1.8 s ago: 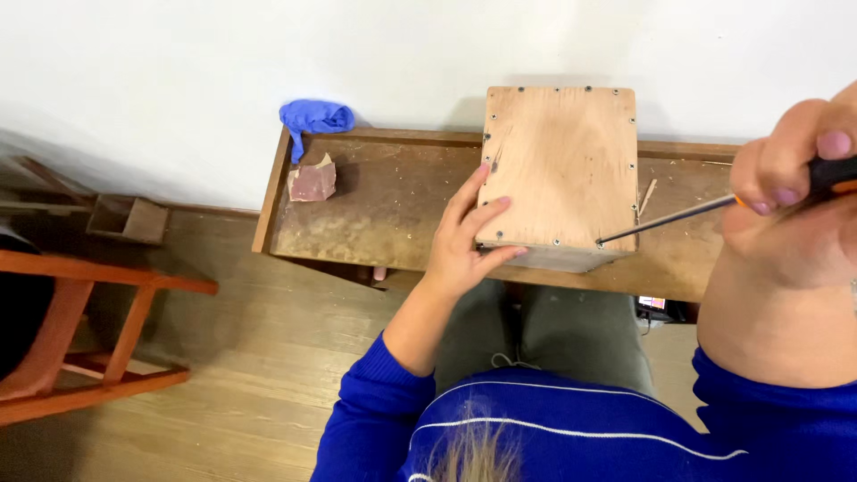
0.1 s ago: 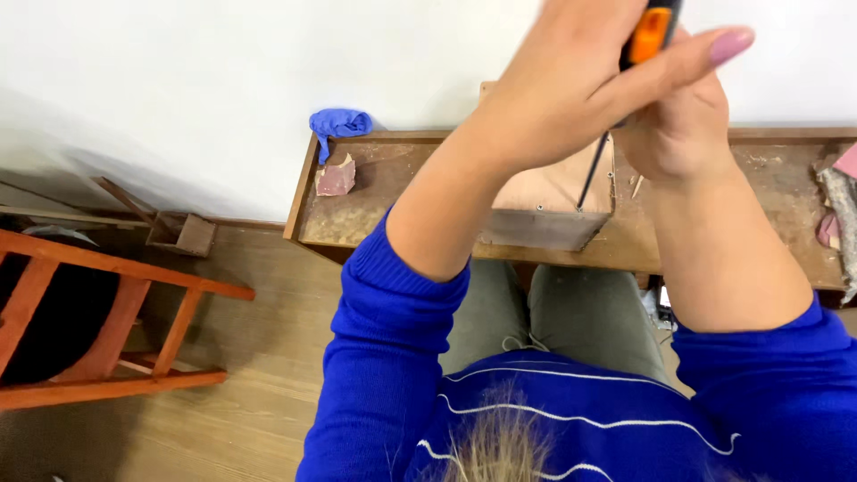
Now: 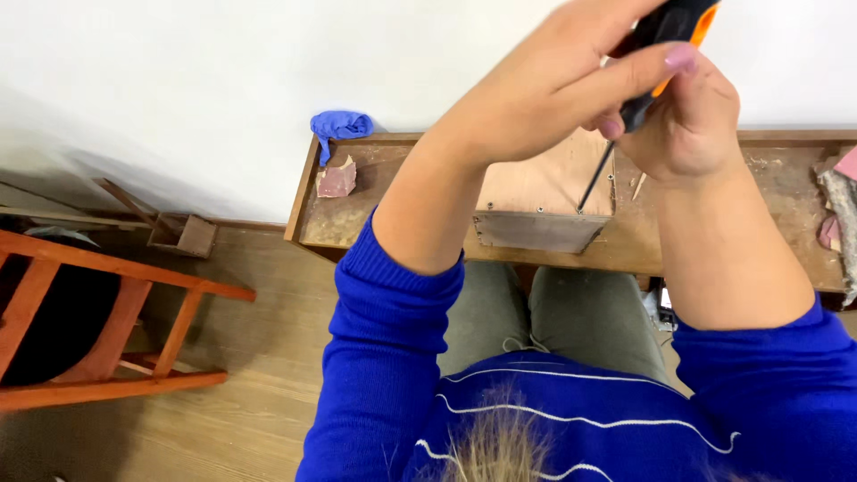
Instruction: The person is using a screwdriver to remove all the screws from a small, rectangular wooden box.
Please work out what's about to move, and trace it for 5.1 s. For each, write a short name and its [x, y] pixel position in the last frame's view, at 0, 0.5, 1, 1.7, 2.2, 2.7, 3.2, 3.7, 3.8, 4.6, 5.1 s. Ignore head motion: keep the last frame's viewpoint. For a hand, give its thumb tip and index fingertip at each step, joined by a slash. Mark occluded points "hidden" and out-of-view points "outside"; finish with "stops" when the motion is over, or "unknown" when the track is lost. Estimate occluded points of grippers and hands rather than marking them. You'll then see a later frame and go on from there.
black and orange screwdriver: [643, 91] [646, 52] [643, 64] [539, 55] [539, 80] [603, 102] [592, 88] [600, 88] [589, 82] [584, 93] [621, 85]
small metal screw: [580, 210] [589, 212] [589, 209] [636, 156] [660, 204] stops
left hand: [691, 53]/[694, 36] [734, 35]/outside [711, 40]/outside [587, 25]/outside [584, 56]/outside [661, 93]/[615, 40] [590, 141]/[579, 138] [588, 128]/[593, 110] [586, 121]/[583, 100] [604, 130]/[586, 113] [625, 129]/[621, 94]
right hand: [682, 46]/[626, 73] [622, 105]/[657, 63] [648, 83]/[601, 73] [638, 161]/[642, 159] [659, 157]/[663, 150] [659, 140]/[643, 29] [630, 19]/[612, 6] [665, 9]/outside outside [615, 49]/outside [631, 48]/outside

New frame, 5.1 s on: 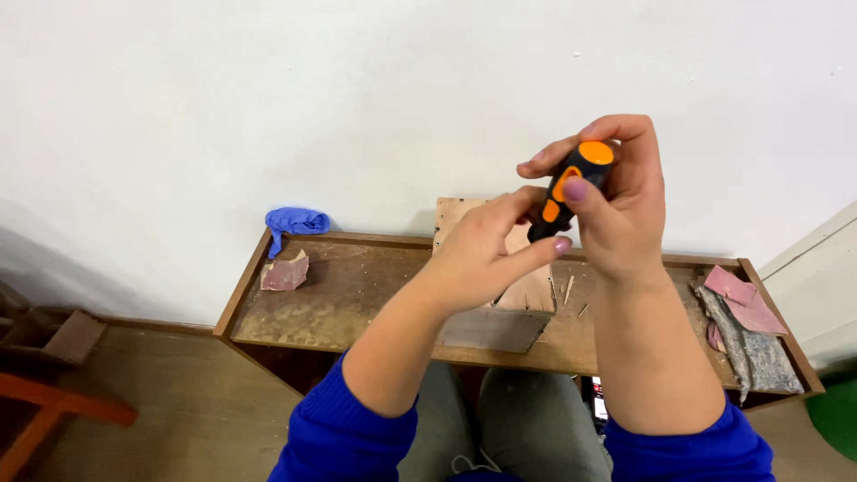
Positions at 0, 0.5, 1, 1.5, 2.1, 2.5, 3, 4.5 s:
black and orange screwdriver: [557, 208] [537, 205] [535, 211] [549, 191] [498, 191] [453, 192] [458, 202] [464, 218]
left hand: [562, 240]/[555, 215] [549, 232]/[535, 213] [546, 238]/[546, 225] [549, 228]/[543, 212] [525, 213]/[489, 213] [478, 203]/[445, 210] [479, 214]/[456, 215] [482, 223]/[449, 235]
right hand: [564, 182]/[586, 145] [556, 178]/[566, 136] [577, 181]/[566, 124] [591, 172]/[572, 123] [532, 259]/[532, 262] [496, 304]/[497, 307] [498, 307]/[501, 307] [511, 304]/[503, 310]

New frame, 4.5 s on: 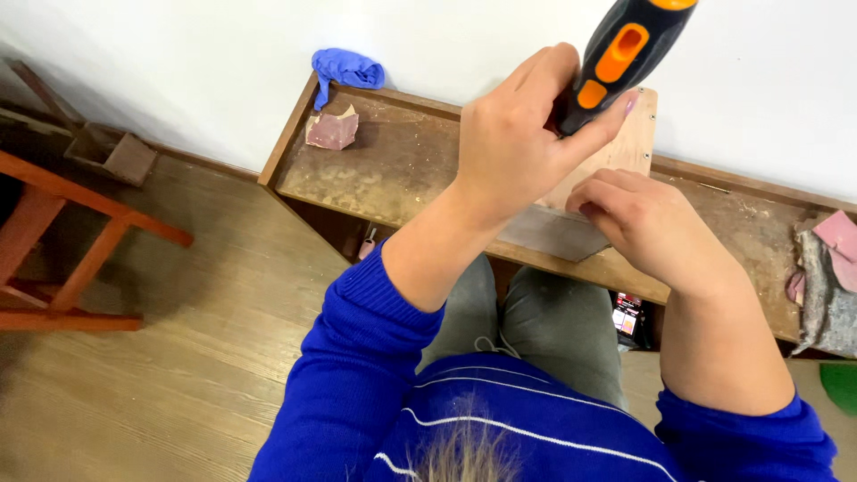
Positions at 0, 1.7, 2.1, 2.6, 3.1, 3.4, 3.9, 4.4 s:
black and orange screwdriver: [599, 83] [600, 66] [616, 57] [539, 35] [542, 53] [542, 50] [521, 4] [517, 3]
small dark screw: hidden hidden hidden [522, 192] [511, 202] [512, 199] [520, 190] [567, 162]
left hand: [623, 95]/[568, 105] [633, 110]/[601, 77] [640, 118]/[594, 80] [568, 68]/[543, 34] [572, 69]/[542, 20] [569, 63]/[544, 24] [551, 41]/[520, 18] [557, 45]/[521, 28]

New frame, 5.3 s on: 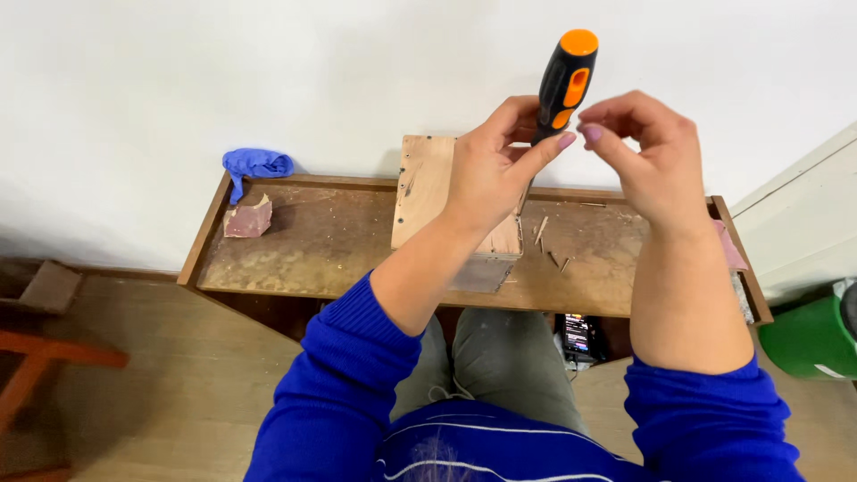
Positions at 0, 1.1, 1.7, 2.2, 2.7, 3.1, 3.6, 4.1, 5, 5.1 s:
black and orange screwdriver: [557, 110] [581, 124] [595, 122] [595, 103] [581, 97] [560, 84] [562, 91] [540, 57] [415, 65] [400, 67]
small metal screw: hidden hidden [526, 219] [531, 203] [528, 195] [523, 194] [513, 199] [519, 215] [514, 211] [514, 210]
left hand: [570, 137]/[556, 107] [593, 152]/[579, 121] [502, 210]/[514, 196] [492, 216]/[507, 208] [520, 131]/[532, 104] [618, 74]/[597, 27] [616, 94]/[596, 7] [567, 82]/outside [439, 72]/[403, 0] [424, 75]/[387, 5]
right hand: [583, 127]/[586, 112] [585, 77]/[580, 79] [634, 35]/[624, 50] [677, 36]/[629, 19] [627, 61]/[593, 60] [552, 118]/[583, 78] [558, 133]/[566, 136] [520, 222]/[529, 219] [536, 216]/[539, 221] [535, 219]/[536, 220]

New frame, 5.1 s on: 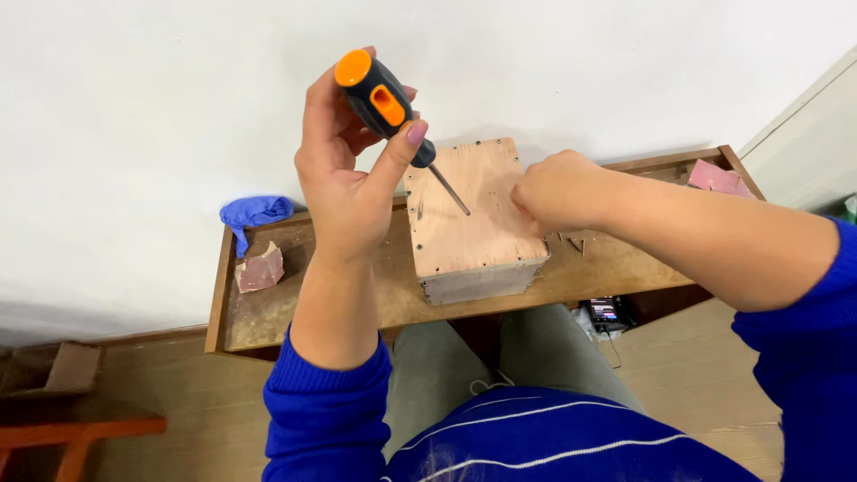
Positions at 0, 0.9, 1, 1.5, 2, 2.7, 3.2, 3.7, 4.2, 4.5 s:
black and orange screwdriver: [394, 119] [470, 102] [499, 98] [539, 85] [539, 84] [553, 78] [565, 83] [558, 71] [523, 58] [541, 67]
small metal screw: [525, 217] [567, 240] [566, 237] [560, 222] stops
left hand: [421, 122]/[368, 60] [492, 108]/[448, 46] [520, 103]/[482, 39] [564, 91]/[538, 30] [574, 88]/[541, 31] [572, 70]/[531, 73] [561, 133]/[550, 96] [554, 111]/[529, 101] [550, 99]/[505, 105] [546, 105]/[532, 94]
right hand: [546, 218]/[546, 218] [572, 241]/[569, 233] [564, 226]/[560, 215] [513, 183]/[525, 189] [547, 221]/[542, 218] [555, 206]/[556, 199] outside/[573, 11] [525, 17]/outside outside/[533, 5] [561, 15]/outside

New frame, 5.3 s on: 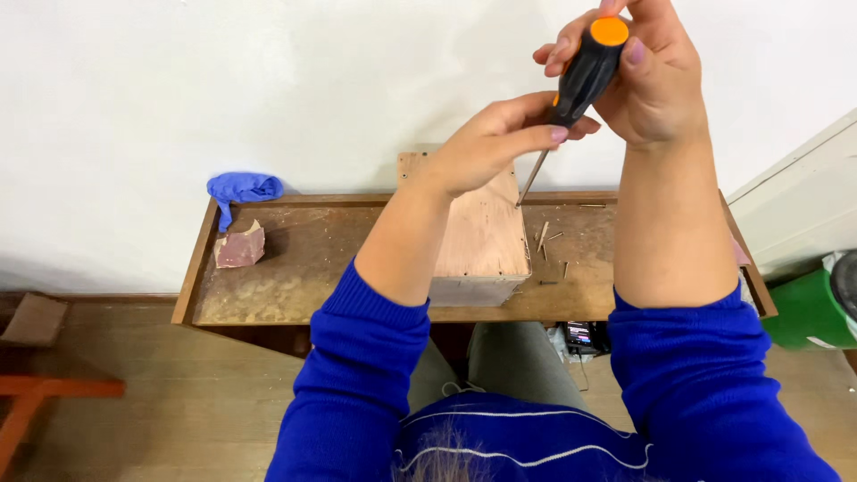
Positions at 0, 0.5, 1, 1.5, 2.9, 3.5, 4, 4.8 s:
black and orange screwdriver: [576, 94] [562, 99] [568, 91] [566, 88] [570, 79] [553, 68] [465, 51] [407, 96]
left hand: [562, 133]/[589, 112] [588, 131]/[577, 103] [585, 127]/[557, 111] [594, 116]/[552, 110] [591, 114]/[547, 103] [561, 117]/[569, 81] [506, 75]/[490, 68] [454, 115]/[444, 109]
right hand: [630, 45]/[604, 21] [600, 52]/[588, 19] [573, 40]/[583, 13] [571, 50]/[588, 10] [580, 21]/outside [603, 21]/[601, 17] [516, 196]/[542, 208] [537, 199]/[545, 205]

